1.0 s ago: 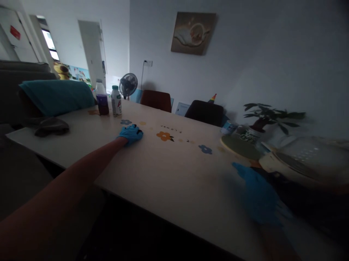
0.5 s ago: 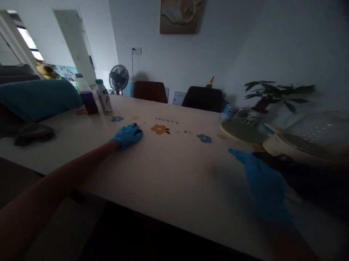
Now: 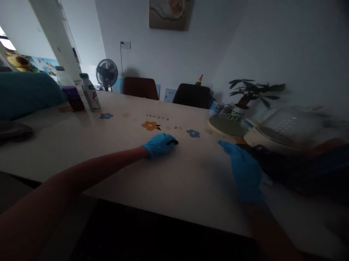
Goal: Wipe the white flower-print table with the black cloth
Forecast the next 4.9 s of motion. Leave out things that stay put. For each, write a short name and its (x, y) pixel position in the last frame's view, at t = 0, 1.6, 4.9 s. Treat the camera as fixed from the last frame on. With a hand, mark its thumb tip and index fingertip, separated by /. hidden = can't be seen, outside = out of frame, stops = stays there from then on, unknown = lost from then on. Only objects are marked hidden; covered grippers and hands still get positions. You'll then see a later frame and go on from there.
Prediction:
black cloth: (173, 142) (186, 131) (197, 136)
left hand: (172, 144)/(175, 144) (185, 132)/(187, 129) (197, 141)/(200, 140)

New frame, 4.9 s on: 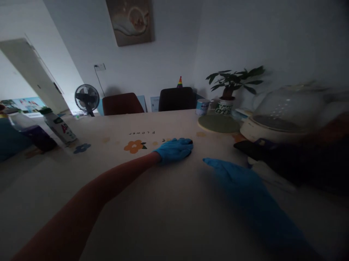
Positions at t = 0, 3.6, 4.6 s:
black cloth: (189, 144) (132, 158) (238, 196)
left hand: (190, 151)/(194, 148) (129, 160)/(133, 163) (248, 221)/(241, 218)
right hand: (218, 170)/(204, 160) (226, 159)/(214, 154) (252, 138)/(237, 143)

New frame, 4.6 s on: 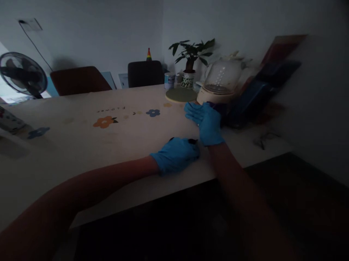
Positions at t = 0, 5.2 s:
black cloth: (191, 142) (130, 121)
left hand: (196, 154)/(193, 155) (132, 120)/(132, 124)

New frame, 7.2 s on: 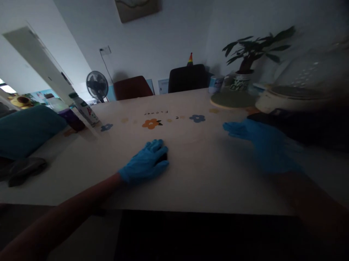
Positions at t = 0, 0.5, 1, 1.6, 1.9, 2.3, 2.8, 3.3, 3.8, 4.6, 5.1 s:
black cloth: (161, 157) (213, 157) (190, 118) (180, 109) (195, 120) (200, 157) (182, 142) (161, 114) (157, 116) (150, 143) (148, 122)
left hand: (165, 161)/(167, 150) (221, 163)/(221, 153) (195, 116)/(192, 117) (183, 107)/(179, 110) (199, 121)/(199, 119) (206, 166)/(210, 155) (185, 145)/(188, 139) (164, 113)/(163, 115) (160, 115)/(160, 118) (154, 144)/(156, 137) (151, 122)/(151, 124)

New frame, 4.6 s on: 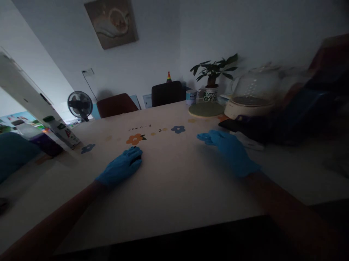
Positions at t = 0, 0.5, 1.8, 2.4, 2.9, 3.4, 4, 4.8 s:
black cloth: (136, 158) (133, 137) (124, 156) (124, 141) (125, 135) (125, 137) (121, 155) (121, 142)
left hand: (139, 160)/(142, 152) (136, 136)/(137, 138) (128, 157)/(129, 150) (128, 140)/(129, 142) (128, 134)/(129, 136) (128, 137)/(128, 140) (123, 157)/(126, 150) unknown
right hand: (211, 141)/(198, 137) (206, 146)/(198, 138) stops

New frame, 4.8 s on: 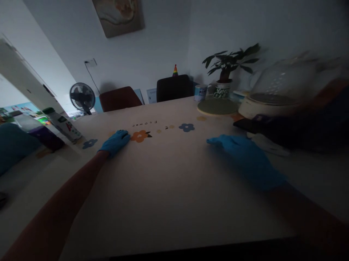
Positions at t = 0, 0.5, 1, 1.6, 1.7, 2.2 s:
black cloth: (124, 139) (125, 131) (124, 138) (127, 150) (127, 151) (133, 140)

